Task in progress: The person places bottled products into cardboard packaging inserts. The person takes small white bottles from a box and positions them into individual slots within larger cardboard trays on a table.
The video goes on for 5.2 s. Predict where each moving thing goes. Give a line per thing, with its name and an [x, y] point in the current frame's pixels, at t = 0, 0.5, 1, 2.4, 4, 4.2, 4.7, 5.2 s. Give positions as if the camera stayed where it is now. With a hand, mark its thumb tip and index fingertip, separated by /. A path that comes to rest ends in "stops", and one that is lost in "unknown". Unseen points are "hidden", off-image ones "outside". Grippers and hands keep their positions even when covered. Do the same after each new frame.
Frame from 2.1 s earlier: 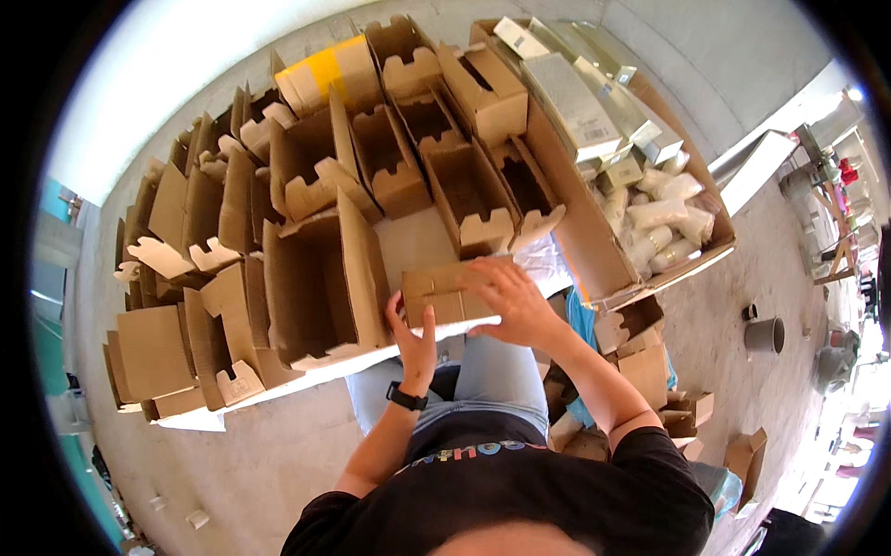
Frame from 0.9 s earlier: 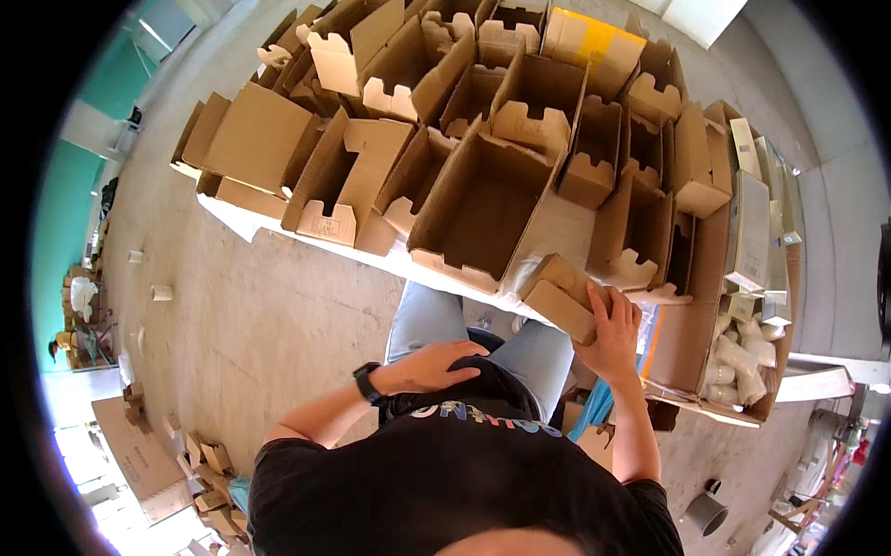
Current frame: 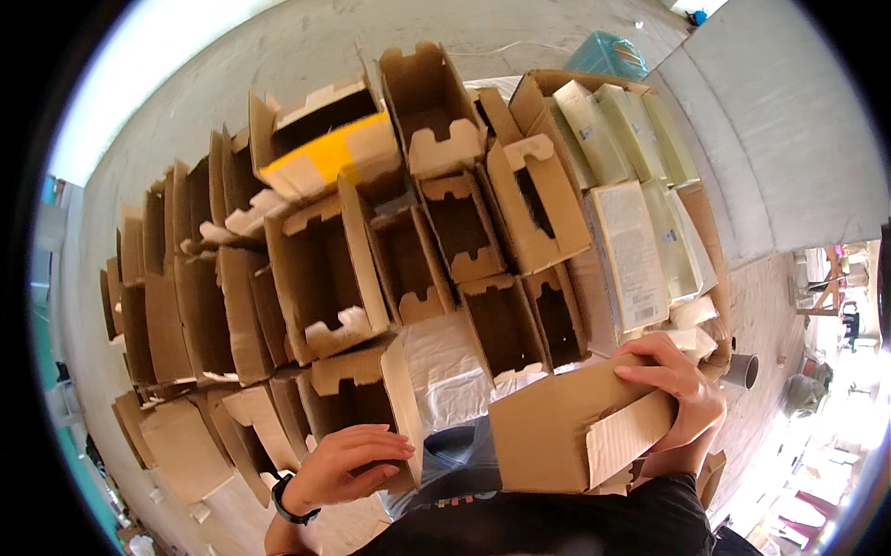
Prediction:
small brown cardboard box with folded flaps: [582, 424] [608, 175] [495, 70] [516, 94] stops
small brown cardboard box with notched tabs: [503, 329] [503, 329] [503, 329] [503, 329] [489, 404] [484, 396] [491, 397] [489, 391]
left hand: [397, 473]/[409, 457] [424, 458]/[438, 431] [378, 472]/[382, 442] [466, 549]/[474, 545] [480, 528]/[490, 526] [472, 523]/[481, 520] [479, 518]/[486, 514] [468, 476]/[463, 462]
right hand: [637, 443]/[621, 373] [653, 247]/[684, 140] [490, 95]/[526, 58] [499, 321]/[546, 279] [518, 432]/[520, 433] [518, 420]/[516, 423] [527, 419]/[524, 423] [526, 413]/[522, 413]

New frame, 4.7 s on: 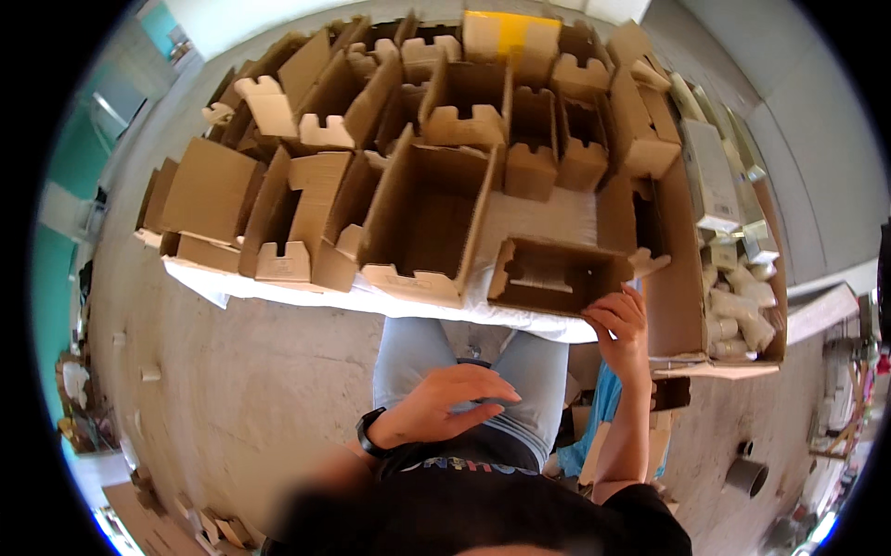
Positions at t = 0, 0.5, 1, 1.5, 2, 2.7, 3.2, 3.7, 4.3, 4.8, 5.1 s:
small brown cardboard box with notched tabs: [561, 278] [557, 282] [555, 289] [555, 286] [549, 294] [540, 301] [542, 296] [540, 295] [543, 297] [542, 295] hidden
left hand: [495, 410]/[512, 398] [508, 344]/[513, 314] [515, 339]/[514, 309] [513, 324]/[511, 310] [509, 308]/[502, 306] [502, 336]/[480, 277] stops
right hand: [591, 317]/[590, 312] [588, 320]/[586, 313] [582, 326]/[606, 298] [588, 321]/[598, 303] [588, 319]/[589, 308] [573, 343]/[579, 316] [574, 337]/[579, 315] [682, 350]/[693, 330] [715, 277]/[707, 249] [740, 288]/[735, 281] [755, 308]/[755, 298]

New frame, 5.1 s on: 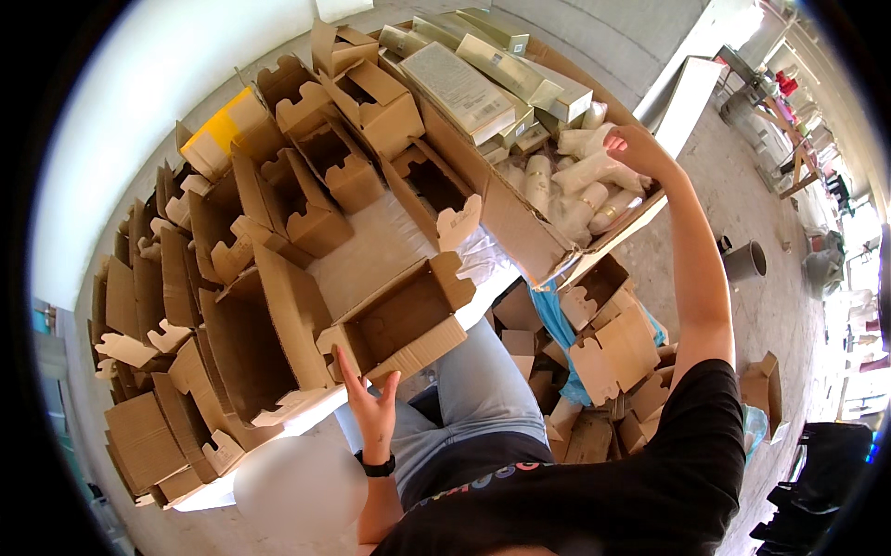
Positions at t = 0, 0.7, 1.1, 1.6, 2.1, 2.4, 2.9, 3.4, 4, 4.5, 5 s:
white bottle in clear plastic wrap: [537, 182] [537, 182] [537, 182] [537, 185] [565, 164] [573, 159] [598, 133] [376, 340] [391, 328] stops
white tube in clear plastic wrap: [626, 175] [633, 157] [605, 157] [617, 166] hidden hidden hidden hidden hidden hidden hidden
right hand: [610, 153]/[604, 144] [656, 155]/[642, 136] [594, 164]/[586, 144] [516, 180]/[544, 182] [556, 150]/[568, 148] [569, 134]/[575, 139] [683, 105]/[652, 78] [395, 341]/[375, 320] [403, 331]/[393, 323] [497, 284]/[495, 278] [462, 284]/[454, 263]

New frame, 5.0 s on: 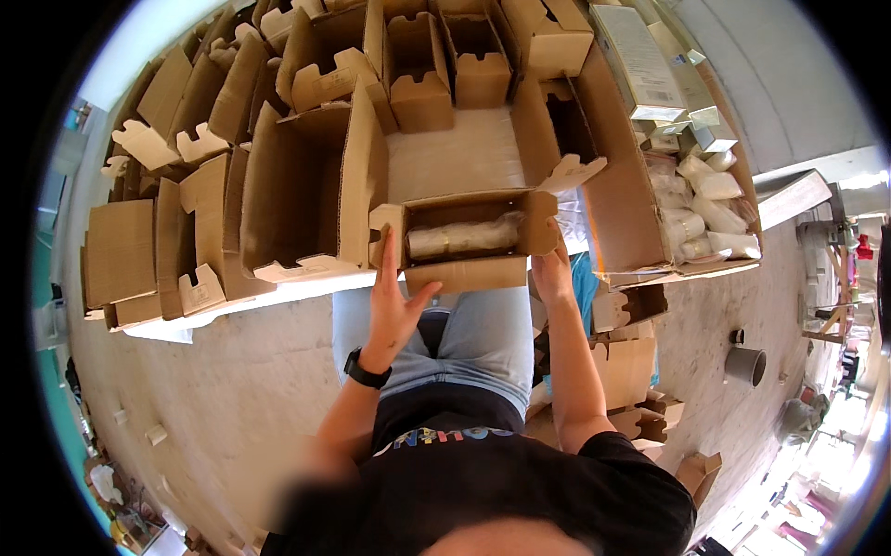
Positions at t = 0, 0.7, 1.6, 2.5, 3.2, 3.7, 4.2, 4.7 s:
left hand: [439, 281]/[389, 228] [445, 284]/[395, 227] [444, 284]/[393, 228] [437, 308]/[393, 249] [430, 266]/[396, 235] [426, 255]/[389, 226] [426, 265]/[394, 237] [425, 275]/[396, 239]
right hand: [537, 232]/[537, 209] [530, 229]/[544, 191] [532, 224]/[535, 203] [528, 216]/[533, 199] [529, 214]/[532, 197] [511, 239]/[527, 201] [501, 270]/[477, 204] [506, 285]/[488, 217]

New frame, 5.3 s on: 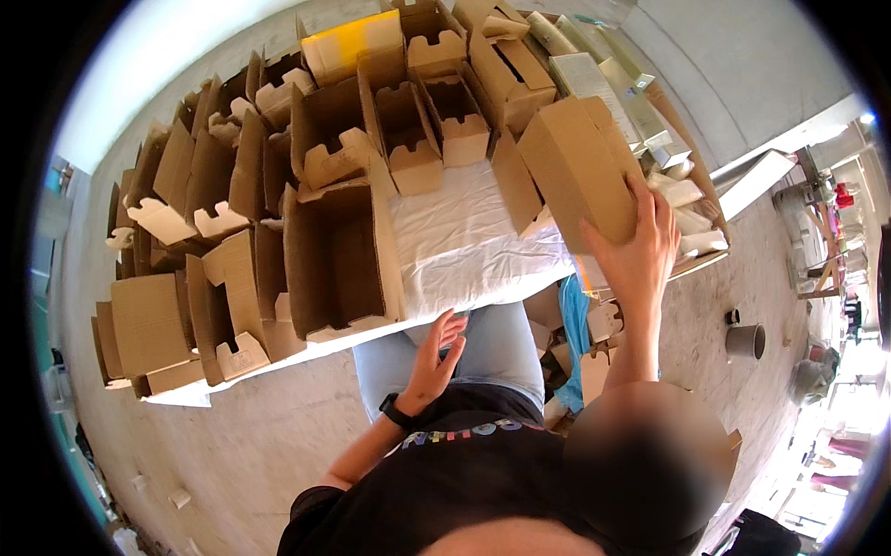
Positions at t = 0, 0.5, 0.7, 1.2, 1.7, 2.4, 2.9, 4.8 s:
small brown cardboard box with notched tabs: [582, 170] [558, 141] [557, 148] [486, 213] [496, 228] [500, 220] stops
large open brown cardboard box: [341, 253] [341, 253] [341, 253] [341, 253] [341, 253] [382, 249] [412, 250] [401, 273]
narrow open brown cardboard box: [273, 278] [273, 278] [273, 278] [273, 278] [273, 278] [323, 319] [328, 353] [281, 262]
left hand: [462, 341]/[452, 310] [450, 349]/[445, 323] [452, 348]/[447, 322] [451, 350]/[447, 327] [438, 353]/[433, 332] [420, 363]/[384, 322] [408, 367]/[382, 343] [350, 314]/[334, 273]
right hand: [593, 222]/[634, 176] [560, 178]/[610, 142] [563, 179]/[610, 146] [504, 255]/[534, 207] [492, 268]/[527, 226] [459, 252]/[453, 237] [490, 226]/[485, 216] [469, 282]/[459, 266]

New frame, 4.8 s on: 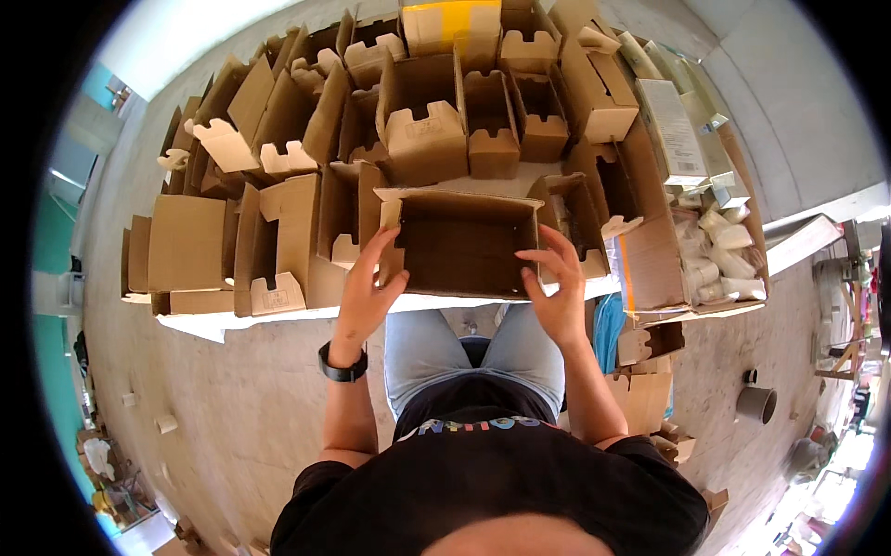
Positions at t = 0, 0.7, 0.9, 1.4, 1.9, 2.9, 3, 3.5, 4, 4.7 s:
silver-white product carton: [671, 131] [671, 131] [671, 131] [669, 123] [721, 134] [458, 253] stops
left hand: [403, 276]/[397, 233] [382, 286]/[377, 255] [392, 291]/[364, 243] [405, 292]/[370, 244] [405, 292]/[369, 243] [406, 290]/[371, 241] [407, 291]/[371, 241] [404, 291]/[370, 243] [406, 294]/[381, 245] [411, 315]/[366, 244]
right hand: [527, 271]/[523, 254] [554, 270]/[553, 255] [602, 220]/[609, 203] [656, 151]/[693, 132] [690, 179]/[693, 141] [485, 270]/[483, 216] [518, 242]/[524, 206] [543, 266]/[544, 252] [513, 269]/[513, 242] [523, 266]/[524, 237]

